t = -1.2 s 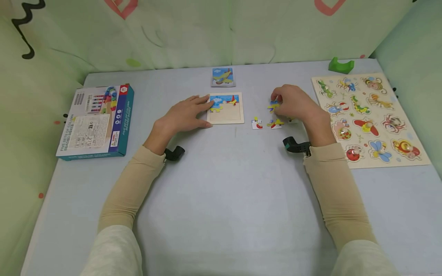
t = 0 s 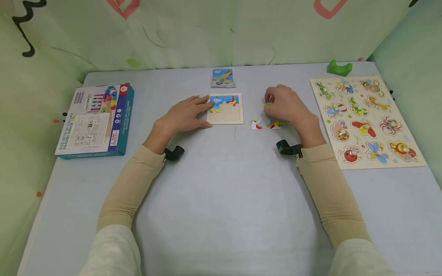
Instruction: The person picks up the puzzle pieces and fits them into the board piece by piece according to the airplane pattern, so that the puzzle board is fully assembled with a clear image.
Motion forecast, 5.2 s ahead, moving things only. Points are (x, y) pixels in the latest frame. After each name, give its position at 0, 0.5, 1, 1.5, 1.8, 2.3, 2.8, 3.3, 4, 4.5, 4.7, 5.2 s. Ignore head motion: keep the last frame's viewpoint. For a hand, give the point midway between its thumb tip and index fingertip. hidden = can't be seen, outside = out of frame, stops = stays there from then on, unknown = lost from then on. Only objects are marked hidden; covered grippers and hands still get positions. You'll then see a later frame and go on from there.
yellow and blue airplane body puzzle piece: (269, 103) (270, 104) (268, 104) (267, 103) (266, 103) (265, 102) (266, 101) (267, 101) (267, 101) (255, 105) (247, 105) (230, 108)
right hand: (273, 106) (275, 106) (275, 106) (274, 104) (274, 104) (270, 104) (271, 105) (271, 104) (273, 105) (263, 108) (255, 108) (237, 111)

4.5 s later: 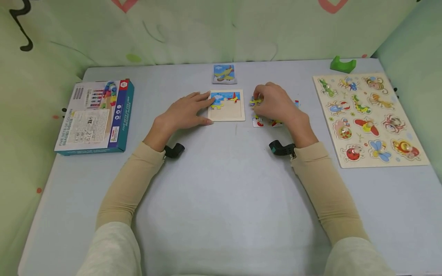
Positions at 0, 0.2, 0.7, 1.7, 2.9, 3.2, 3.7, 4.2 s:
yellow and blue airplane body puzzle piece: (256, 102) (249, 102) (231, 105) stops
right hand: (264, 105) (257, 106) (238, 108) (232, 105) (251, 105) (277, 103) (300, 103) (299, 104)

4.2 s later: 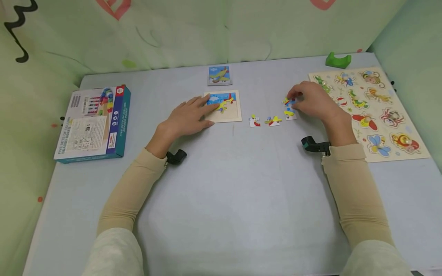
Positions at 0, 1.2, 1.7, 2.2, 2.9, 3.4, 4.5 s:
blue puzzle piece with red and yellow tabs: (289, 101) (288, 101) (287, 103) (287, 104) (275, 102) (258, 103) (230, 102)
right hand: (295, 102) (295, 102) (294, 101) (293, 102) (283, 99) (266, 102) (238, 100)

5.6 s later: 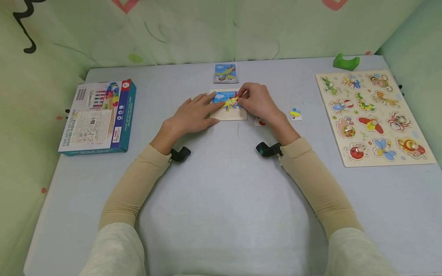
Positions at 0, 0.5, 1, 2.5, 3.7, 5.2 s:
right hand: (244, 100) (243, 102) (242, 104) (248, 107) (269, 121) (261, 119)

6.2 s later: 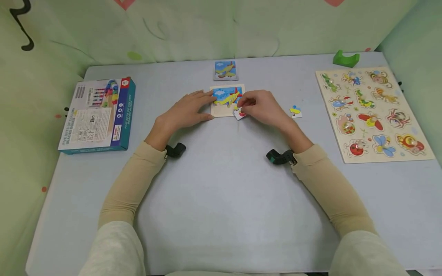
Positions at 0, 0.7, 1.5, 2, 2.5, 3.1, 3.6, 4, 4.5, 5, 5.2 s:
white puzzle piece with red airplane nose: (240, 113) (224, 107) (218, 109) stops
right hand: (246, 109) (232, 103) (227, 106) (227, 109) (226, 107) (225, 107) (223, 108) (225, 108) (229, 110) stops

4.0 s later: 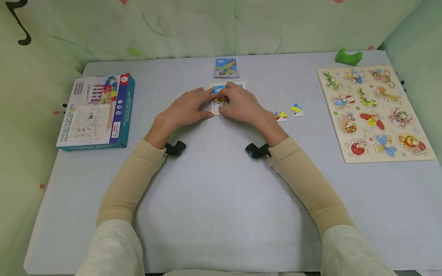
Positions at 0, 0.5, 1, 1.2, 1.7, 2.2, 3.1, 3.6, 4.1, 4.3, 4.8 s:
yellow wing puzzle piece with red and white patches: (281, 117) (281, 117) (281, 117) (281, 117) hidden hidden (280, 115) (279, 115) (277, 113) (274, 112) (261, 105)
right hand: (225, 106) (229, 108) (231, 109) (231, 110) (242, 107) (268, 110) (285, 114) (286, 115) (283, 115) (281, 114) (269, 108)

